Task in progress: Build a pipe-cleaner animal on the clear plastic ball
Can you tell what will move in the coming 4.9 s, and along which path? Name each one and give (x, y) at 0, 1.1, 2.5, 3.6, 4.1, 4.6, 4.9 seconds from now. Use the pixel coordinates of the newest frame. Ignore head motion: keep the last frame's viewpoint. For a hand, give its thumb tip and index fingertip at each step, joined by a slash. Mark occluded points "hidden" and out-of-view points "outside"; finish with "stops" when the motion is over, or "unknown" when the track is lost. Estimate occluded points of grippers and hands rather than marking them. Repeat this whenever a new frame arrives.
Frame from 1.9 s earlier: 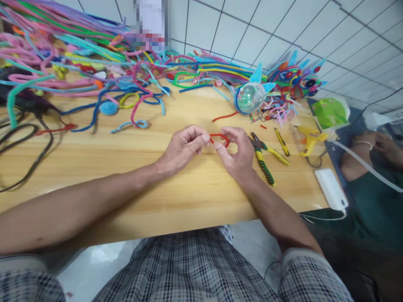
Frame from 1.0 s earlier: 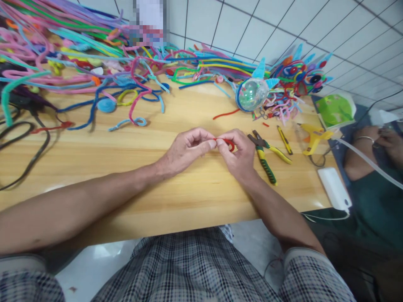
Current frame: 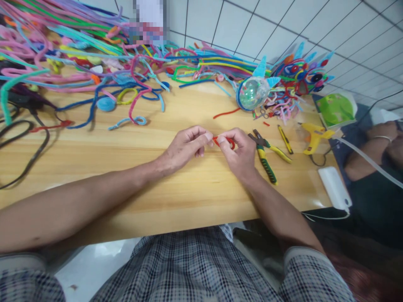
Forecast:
red pipe-cleaner loop: (224, 142) (217, 133) (216, 131) (218, 136) (219, 140) (220, 138) (216, 132)
left hand: (217, 136)/(211, 143) (212, 132)/(203, 138) (207, 131)/(202, 136) (208, 135)/(203, 142) (210, 140)/(204, 146) (211, 140)/(205, 145) (208, 134)/(202, 140)
right hand: (220, 137)/(218, 144) (223, 129)/(224, 132) (219, 136)/(220, 118) (218, 136)/(216, 130) (217, 134)/(215, 137) (219, 133)/(217, 135) (215, 140)/(218, 131)

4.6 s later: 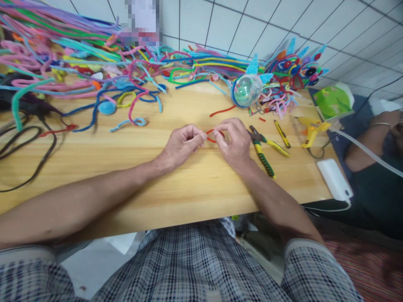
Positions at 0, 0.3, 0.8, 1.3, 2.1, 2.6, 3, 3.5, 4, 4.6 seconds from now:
red pipe-cleaner loop: (215, 135) (212, 129) (212, 129) (210, 126) (211, 128) (214, 130) (214, 131) (214, 129) (213, 126) (212, 126)
left hand: (207, 136)/(202, 142) (203, 131)/(198, 137) (205, 131)/(199, 137) (202, 128)/(197, 133) (206, 131)/(199, 136) (208, 133)/(201, 137) (211, 134)/(201, 138) (209, 130)/(200, 137) stops
right hand: (215, 130)/(213, 132) (211, 137)/(213, 128) (210, 137)/(208, 133) (213, 135)/(216, 117) (217, 132)/(209, 120) (216, 137)/(211, 123) (217, 136)/(211, 122) (209, 141)/(206, 132) (210, 135)/(210, 135) (217, 127)/(215, 119)

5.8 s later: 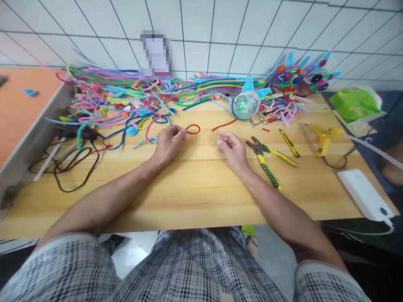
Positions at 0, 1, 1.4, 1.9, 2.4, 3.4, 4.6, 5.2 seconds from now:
short red pipe cleaner: (224, 125) (224, 125) (224, 125) (220, 124) (213, 138) (209, 143) (219, 133) (213, 141)
left hand: (184, 132)/(184, 137) (198, 135)/(202, 132) (192, 131)/(195, 126) (193, 130)/(198, 128) (211, 144)/(212, 150) (214, 142)/(207, 147) (207, 132)/(204, 130) (206, 132)/(204, 134)
right hand: (216, 140)/(216, 134) (218, 141)/(216, 136) (221, 139)/(217, 138) (217, 126)/(216, 128) (214, 122)/(217, 123) (218, 135)/(217, 137) (227, 129)/(230, 134) (217, 136)/(220, 132)

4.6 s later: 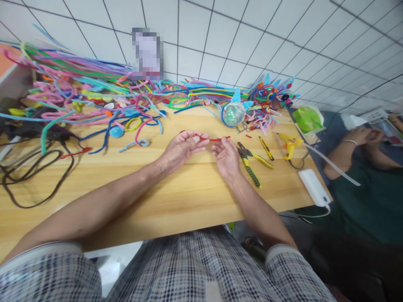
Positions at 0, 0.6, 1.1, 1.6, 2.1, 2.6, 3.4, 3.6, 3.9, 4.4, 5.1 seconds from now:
short red pipe cleaner: (213, 139) (208, 146) (209, 148) (208, 149) (207, 153) (210, 158) (209, 161) (210, 157) (208, 156) (209, 160) (209, 156)
yellow hot glue gun: (290, 144) (290, 144) (290, 144) (290, 144) (290, 144) (290, 144) (296, 140) (297, 138) (293, 123) (237, 143) (232, 148)
left hand: (203, 139)/(200, 135) (203, 138)/(199, 139) (205, 140)/(198, 141) (205, 140)/(199, 141) (205, 144)/(201, 144) (207, 147)/(203, 149) stops
right hand: (220, 136)/(222, 140) (211, 141)/(213, 138) (214, 139)/(216, 137) (212, 136)/(212, 137) (207, 145)/(206, 143) (213, 142)/(215, 136) unknown

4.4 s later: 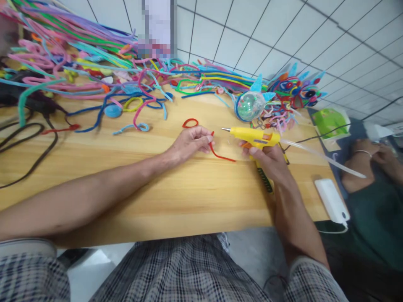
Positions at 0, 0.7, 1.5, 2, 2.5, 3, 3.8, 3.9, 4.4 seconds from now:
yellow hot glue gun: (256, 138) (247, 144) stops
right hand: (248, 147)/(243, 150) (239, 154)/(235, 151) stops

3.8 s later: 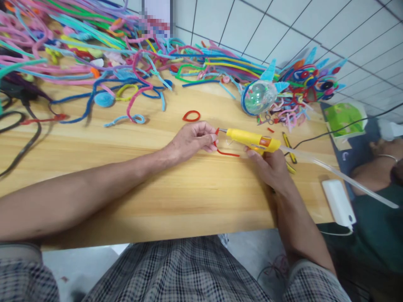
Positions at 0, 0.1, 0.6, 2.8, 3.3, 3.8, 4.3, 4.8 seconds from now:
short red pipe cleaner: (222, 153) (222, 153) (222, 153) (220, 150) (228, 141) (224, 138) (225, 142) (221, 139)
yellow hot glue gun: (256, 142) (256, 142) (255, 141) hidden (328, 147) stops
left hand: (219, 139)/(215, 137) (218, 139)/(215, 137) (220, 139)/(215, 137) (222, 137)/(213, 134) (222, 129)/(211, 124) (222, 127)/(211, 124) (224, 131)/(213, 128) (220, 130)/(212, 129)

